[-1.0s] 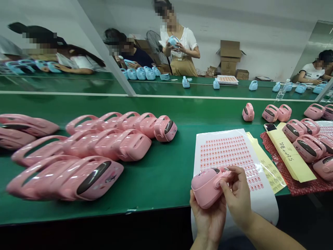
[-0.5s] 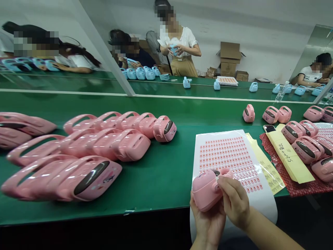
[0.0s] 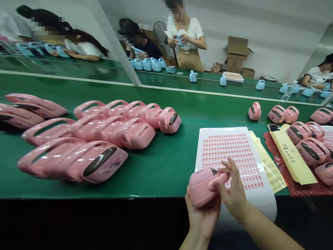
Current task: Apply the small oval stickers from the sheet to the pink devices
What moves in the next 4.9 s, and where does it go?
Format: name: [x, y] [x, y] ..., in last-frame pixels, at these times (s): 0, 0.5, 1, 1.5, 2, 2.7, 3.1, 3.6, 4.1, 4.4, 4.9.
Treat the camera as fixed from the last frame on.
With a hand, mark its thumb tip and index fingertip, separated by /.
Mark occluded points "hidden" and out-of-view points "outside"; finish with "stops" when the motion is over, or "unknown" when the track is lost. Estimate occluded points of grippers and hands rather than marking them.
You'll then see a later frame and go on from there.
pink device with handle: [206, 186] [164, 187] [188, 183] [215, 195] [214, 195] [215, 196] [217, 185] [212, 151] [236, 112] [244, 110] [244, 110]
pink device with handle: [170, 121] [170, 121] [170, 121] [170, 121] [170, 121] [170, 121] [170, 121] [170, 121] [170, 121] [172, 123] [211, 164]
small pink oval sticker: hidden [206, 194] [221, 183] [218, 192] [218, 190] [215, 187] hidden hidden hidden hidden hidden
left hand: [194, 186]/[205, 172] [139, 196]/[159, 172] [192, 199]/[169, 168] [210, 216]/[206, 178] [210, 215]/[203, 178] [217, 215]/[214, 182] [206, 198]/[205, 162] [206, 169]/[205, 149] [161, 124]/[149, 119] [172, 122]/[170, 117] [207, 170]/[202, 140]
right hand: [221, 178]/[230, 158] [215, 209]/[206, 199] [221, 182]/[227, 158] [220, 190]/[215, 160] [221, 185]/[218, 161] [226, 179]/[226, 156] [220, 167]/[220, 158] [223, 140]/[223, 133] [236, 108]/[239, 105] [225, 117]/[226, 106] [213, 149]/[210, 150]

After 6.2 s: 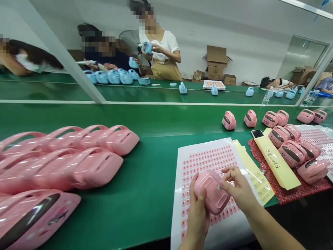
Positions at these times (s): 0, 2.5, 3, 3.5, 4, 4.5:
pink device with handle: [212, 192] outside outside outside [177, 229] [201, 236]
small pink oval sticker: hidden [189, 225] [189, 225] [189, 229] [194, 226] [197, 244]
left hand: [201, 184]/[196, 172] outside/[152, 239] unknown
right hand: [220, 182]/[223, 186] [197, 230]/[189, 206] [203, 236]/[190, 222] [202, 233]/[189, 224] [206, 206]/[210, 187] [206, 224]/[195, 201]

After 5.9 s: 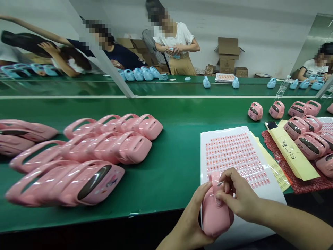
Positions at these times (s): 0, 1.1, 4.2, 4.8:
pink device with handle: [216, 208] [217, 210] hidden [214, 191]
small pink oval sticker: hidden hidden [259, 199] [232, 190]
right hand: [218, 195]/[219, 185] [232, 202]/[228, 180] [263, 199]/[256, 183] [234, 190]/[240, 174]

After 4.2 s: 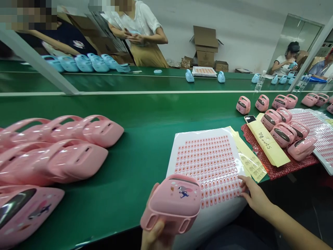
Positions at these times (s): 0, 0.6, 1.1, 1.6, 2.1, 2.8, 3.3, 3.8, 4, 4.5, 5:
pink device with handle: hidden [190, 198] [191, 199] [195, 198] [196, 197] [206, 177] [209, 117] [223, 104] [230, 104] stops
small pink oval sticker: [240, 194] [207, 193] [207, 193] [207, 193] [216, 194] hidden hidden hidden hidden hidden hidden
right hand: [244, 193]/[237, 179] [209, 193]/[217, 174] [210, 190]/[219, 176] [210, 186]/[216, 170] [220, 181]/[218, 165] [218, 155]/[220, 152] [217, 110]/[223, 107] [230, 103]/[235, 92] [232, 107]/[237, 98] [227, 138]/[231, 131] [217, 142]/[224, 125]

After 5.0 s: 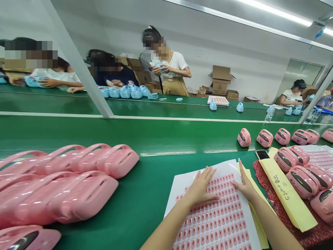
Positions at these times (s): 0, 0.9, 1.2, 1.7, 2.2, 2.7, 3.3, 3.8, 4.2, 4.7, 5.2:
white sheet of pink oval stickers: [213, 217] [209, 216] [209, 216] [210, 222] [192, 243] [180, 226] [186, 203] [201, 202] [205, 201] [203, 207] [201, 206]
left hand: [216, 199]/[216, 170] [208, 163]/[196, 166] [207, 160]/[197, 167] [183, 170]/[181, 168] [170, 179]/[174, 169] [161, 207]/[165, 203] [163, 195]/[161, 196] [200, 199]/[208, 170] [211, 193]/[213, 177] [211, 190]/[210, 191] [196, 189]/[202, 180]
right hand: [232, 182]/[238, 160] [237, 184]/[229, 175] [241, 186]/[234, 174] [242, 189]/[236, 176] [232, 177]/[244, 155] [232, 180]/[250, 159] [228, 191]/[228, 160] [225, 186]/[222, 163] [228, 183]/[235, 164] [229, 185]/[222, 165] [231, 179]/[226, 164]

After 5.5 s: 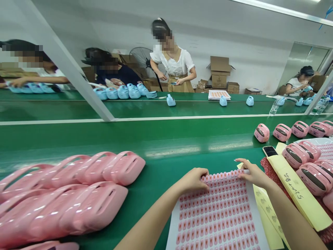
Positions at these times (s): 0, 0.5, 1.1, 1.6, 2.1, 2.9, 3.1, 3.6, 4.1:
pink device with handle: [100, 206] [100, 206] [100, 206] [100, 206] [100, 206] [180, 198] [191, 195] [196, 200] [198, 203]
white sheet of pink oval stickers: [216, 215] [214, 209] [216, 203] [214, 197] [205, 211] stops
left hand: [207, 190]/[206, 184] [197, 183]/[195, 181] [210, 194]/[213, 182] [214, 197]/[213, 181] [206, 184]/[206, 170] [185, 217]/[191, 195] [210, 223]/[217, 201] unknown
right hand: [239, 176]/[234, 161] [233, 173]/[230, 162] [223, 170]/[228, 158] [221, 191]/[223, 171] [219, 177]/[220, 162] [182, 196]/[184, 181] [201, 196]/[202, 181] [234, 196]/[236, 173] [241, 195]/[245, 178]

